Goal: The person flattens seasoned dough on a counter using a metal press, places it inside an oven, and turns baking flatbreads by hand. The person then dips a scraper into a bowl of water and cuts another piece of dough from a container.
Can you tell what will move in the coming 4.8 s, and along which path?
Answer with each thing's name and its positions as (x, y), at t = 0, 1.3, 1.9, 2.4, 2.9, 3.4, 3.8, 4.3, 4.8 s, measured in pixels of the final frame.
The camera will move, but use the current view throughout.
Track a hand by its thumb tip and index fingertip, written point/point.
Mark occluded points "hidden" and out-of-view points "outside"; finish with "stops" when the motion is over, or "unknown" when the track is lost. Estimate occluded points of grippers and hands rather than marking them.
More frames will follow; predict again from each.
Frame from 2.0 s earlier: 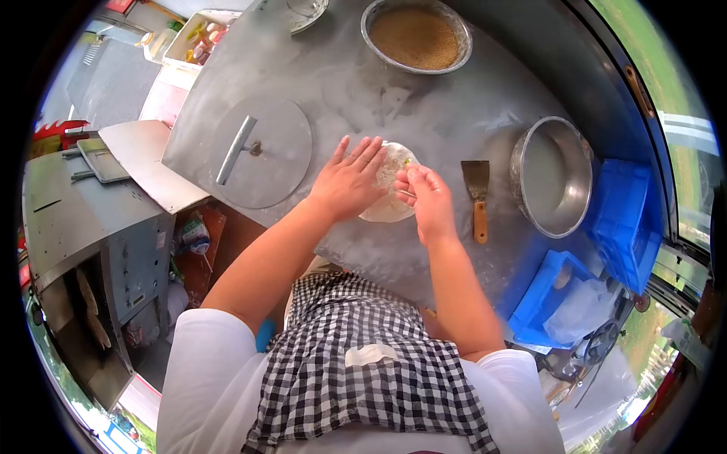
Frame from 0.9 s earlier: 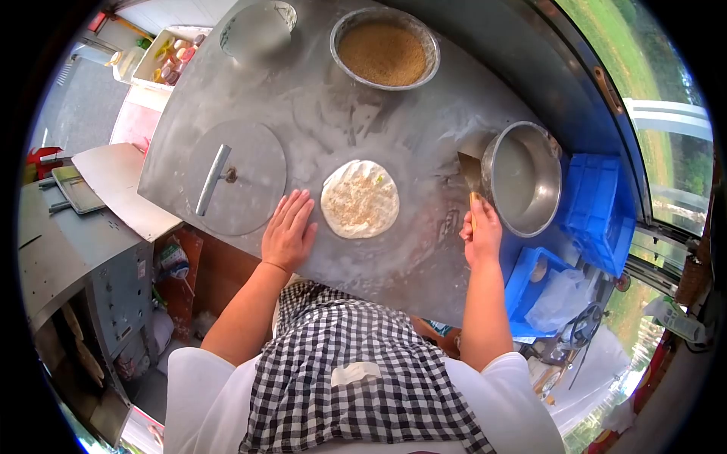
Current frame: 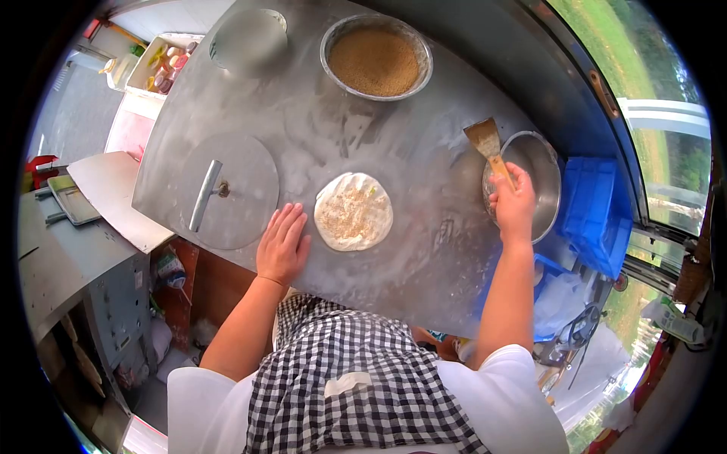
metal scraper with wooden handle: (492, 153) (495, 94) (445, 155) (415, 152) (368, 133) (368, 170) (417, 203) (438, 202) (436, 205)
left hand: (303, 236)/(304, 215) (302, 235)/(302, 215) (302, 236)/(301, 216) (301, 238)/(299, 218) (300, 237)/(298, 218) (300, 236)/(299, 218) (334, 231)/(331, 199) (370, 256)/(374, 220) (239, 189)/(219, 160)
right hand: (500, 174)/(504, 165) (501, 93)/(503, 87) (451, 156)/(458, 151) (424, 154)/(430, 144) (377, 142)/(375, 127) (385, 178)/(379, 163) (422, 211)/(421, 190) (441, 224)/(443, 205) (427, 236)/(436, 215)

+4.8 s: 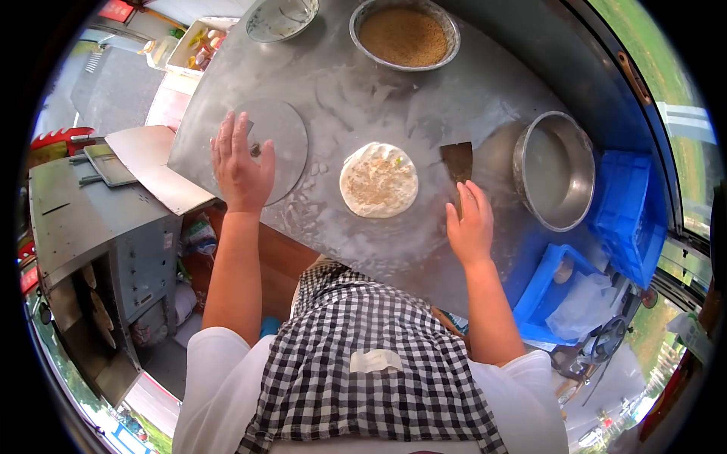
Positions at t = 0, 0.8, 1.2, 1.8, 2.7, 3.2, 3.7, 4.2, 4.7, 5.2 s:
round metal press with bar handle: (257, 151) (376, 171) (383, 183) (379, 176) (382, 176) (381, 172) (382, 170) (382, 177) stops
left hand: (265, 143)/(247, 115) (379, 173)/(371, 167) (361, 131)/(366, 131) (382, 166)/(375, 127) (378, 187)/(374, 144) (380, 177)/(373, 135) (383, 182)/(374, 135) (378, 187)/(374, 145) (377, 197)/(373, 154) (379, 196)/(372, 152)
right hand: (451, 207)/(461, 185) (441, 191)/(452, 174) (422, 181)/(431, 156) (391, 175)/(407, 145) (396, 175)/(413, 146) (390, 171)/(407, 139) (393, 171)/(408, 142) (391, 179)/(408, 150) (387, 189)/(407, 161) (389, 178)/(413, 150)

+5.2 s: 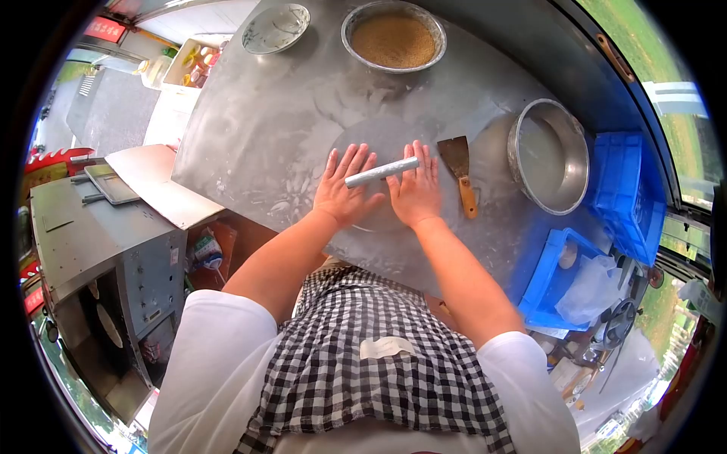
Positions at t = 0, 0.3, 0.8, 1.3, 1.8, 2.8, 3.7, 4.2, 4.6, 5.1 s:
round seasoned flatbread dough: hidden hidden hidden hidden hidden (376, 173) (373, 173) (330, 170) (306, 233) (197, 298)
round metal press with bar handle: (382, 176) (379, 173) (383, 174) (382, 171) (384, 170) (244, 152) stops
left hand: (382, 194)/(372, 152) (364, 188)/(362, 148) (394, 163)/(380, 146) (381, 160)/(371, 122) (390, 165)/(383, 153) (237, 144)/(227, 146) (285, 156)/(276, 132) (327, 176)/(339, 171) (298, 219)/(314, 208) (196, 289)/(186, 270)
right hand: (390, 176)/(411, 147) (389, 176)/(409, 147) (397, 167)/(408, 137) (399, 168)/(411, 138) (410, 175)/(428, 147) (419, 178)/(433, 169) (406, 166)/(405, 171) (311, 207)/(323, 205) (289, 288)/(292, 273) (220, 361)/(210, 343)

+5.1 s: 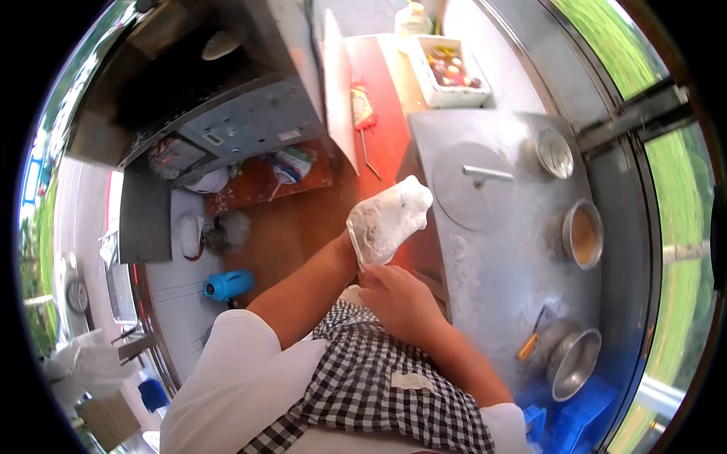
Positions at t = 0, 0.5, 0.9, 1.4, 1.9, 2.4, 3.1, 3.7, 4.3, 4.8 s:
round seasoned flatbread dough: (387, 220) (208, 131) (163, 86) (189, 81) (192, 72) (205, 71) (213, 64) (205, 53) (210, 52) (211, 47)
left hand: (411, 220)/(423, 200) (210, 113)/(214, 108) (165, 73)/(166, 74) (195, 68)/(197, 60) (205, 61)/(210, 50) (209, 64)/(210, 51) (214, 48)/(211, 39) (213, 72)/(219, 50) (196, 77)/(193, 59) (215, 71)/(220, 50)
right hand: (363, 293)/(367, 267) (260, 202)/(267, 187) (249, 117)/(254, 113) (227, 110)/(231, 103) (214, 104)/(215, 98) (217, 102)/(219, 97) (213, 106)/(218, 99) (205, 103)/(212, 99) stops

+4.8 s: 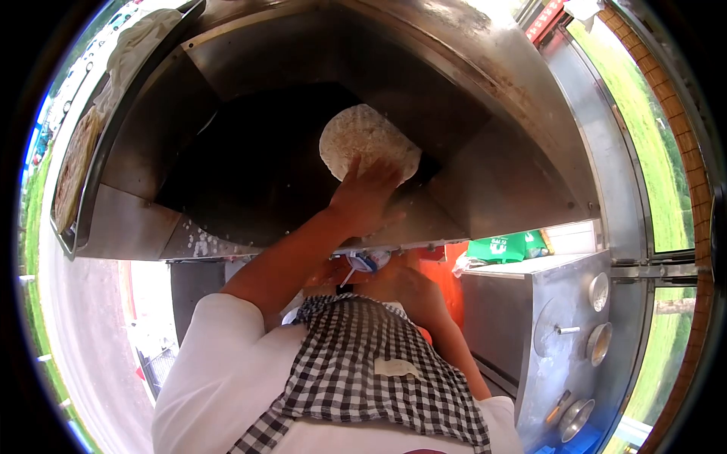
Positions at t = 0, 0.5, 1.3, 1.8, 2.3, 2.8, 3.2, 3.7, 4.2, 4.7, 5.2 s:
round seasoned flatbread dough: (368, 145) (374, 144) (373, 135) (383, 139) stops
left hand: (399, 215)/(398, 171) (369, 182)/(357, 141) (399, 199)/(391, 160) (356, 212)/(349, 180) (347, 300)/(330, 275) (352, 335)/(343, 311) (326, 381)/(322, 364) (352, 409)/(339, 394) (386, 423)/(375, 407) (350, 437)/(341, 424) (326, 434)/(323, 432)
right hand: (396, 284)/(398, 269) (398, 285)/(401, 271) (388, 284)/(392, 272) (422, 293)/(422, 276) (442, 304)/(440, 291) (445, 319)/(446, 307) (420, 362)/(421, 347) (438, 379)/(434, 375) (481, 386)/(483, 387) (465, 420)/(464, 419) (452, 438)/(452, 437)

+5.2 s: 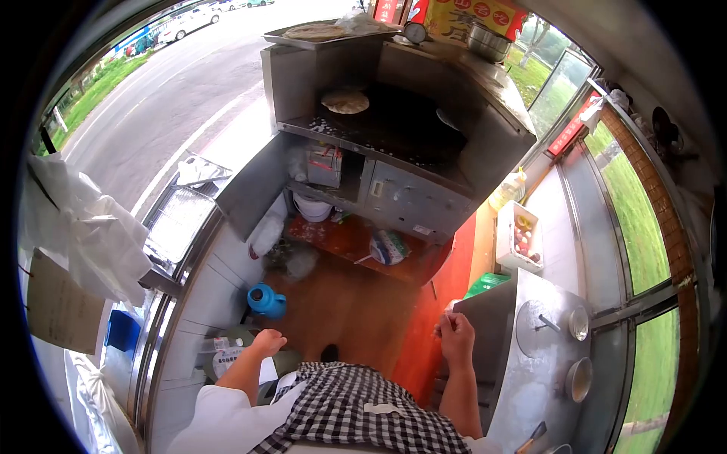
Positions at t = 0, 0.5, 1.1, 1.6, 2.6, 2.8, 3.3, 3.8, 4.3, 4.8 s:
left hand: (284, 338)/(279, 340) (298, 377)/(292, 385) (296, 384)/(291, 386) (271, 395)/(267, 397) (310, 357)/(305, 359) (326, 373)/(320, 375) (306, 413)/(298, 417) (337, 369)/(336, 371) (381, 371)/(379, 370) (480, 394)/(480, 388)
right hand: (444, 314)/(442, 321) (466, 367)/(468, 373) (455, 375)/(451, 384) (396, 374)/(397, 379) (475, 402)/(469, 413) (484, 393)/(478, 403) (497, 389)/(490, 399) (516, 435)/(501, 441) outside outside

